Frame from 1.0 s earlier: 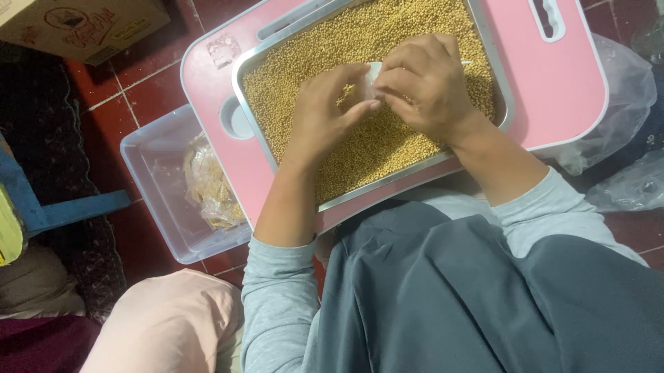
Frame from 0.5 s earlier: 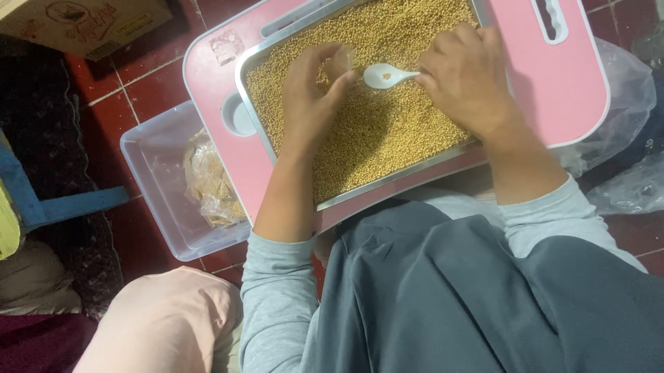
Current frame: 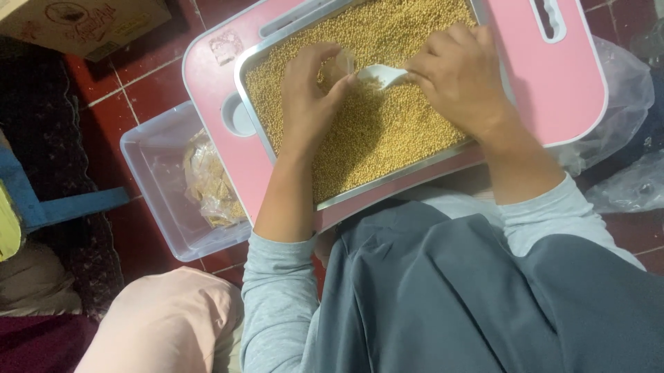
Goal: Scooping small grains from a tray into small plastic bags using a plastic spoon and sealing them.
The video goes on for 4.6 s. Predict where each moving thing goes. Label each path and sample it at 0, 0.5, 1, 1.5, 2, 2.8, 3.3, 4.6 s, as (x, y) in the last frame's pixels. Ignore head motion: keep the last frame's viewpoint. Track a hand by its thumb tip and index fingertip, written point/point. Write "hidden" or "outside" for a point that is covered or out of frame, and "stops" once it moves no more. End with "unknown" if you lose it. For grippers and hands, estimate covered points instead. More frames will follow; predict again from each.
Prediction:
white plastic spoon: (394, 74) (386, 53) (388, 35) (394, 75) stops
small clear plastic bag: (339, 66) (338, 77) (344, 68) (363, 81) (369, 81) (370, 80) (367, 91) (350, 89)
left hand: (353, 80)/(339, 51) (356, 84)/(342, 62) (358, 80)/(345, 57) (369, 91)/(364, 71) (361, 85)/(362, 82) (370, 89)/(366, 82) (367, 90)/(364, 95) (359, 92)/(356, 88)
right hand: (407, 69)/(410, 64) (407, 41)/(403, 41) (414, 25)/(413, 29) (373, 93)/(374, 83) (385, 77)/(384, 78) (382, 81)/(389, 87) (375, 91)/(380, 97) outside

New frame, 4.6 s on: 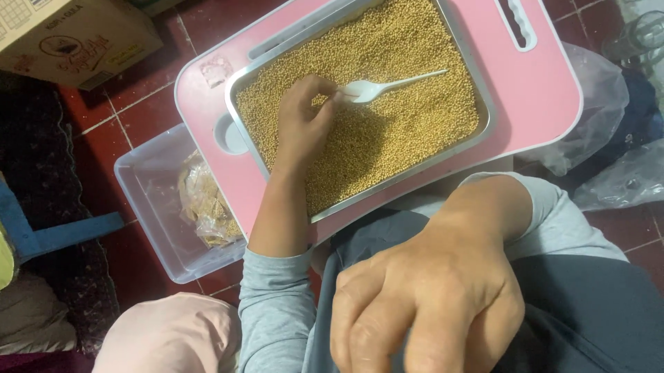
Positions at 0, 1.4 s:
right hand: (436, 368)/outside (358, 94)/(362, 96)

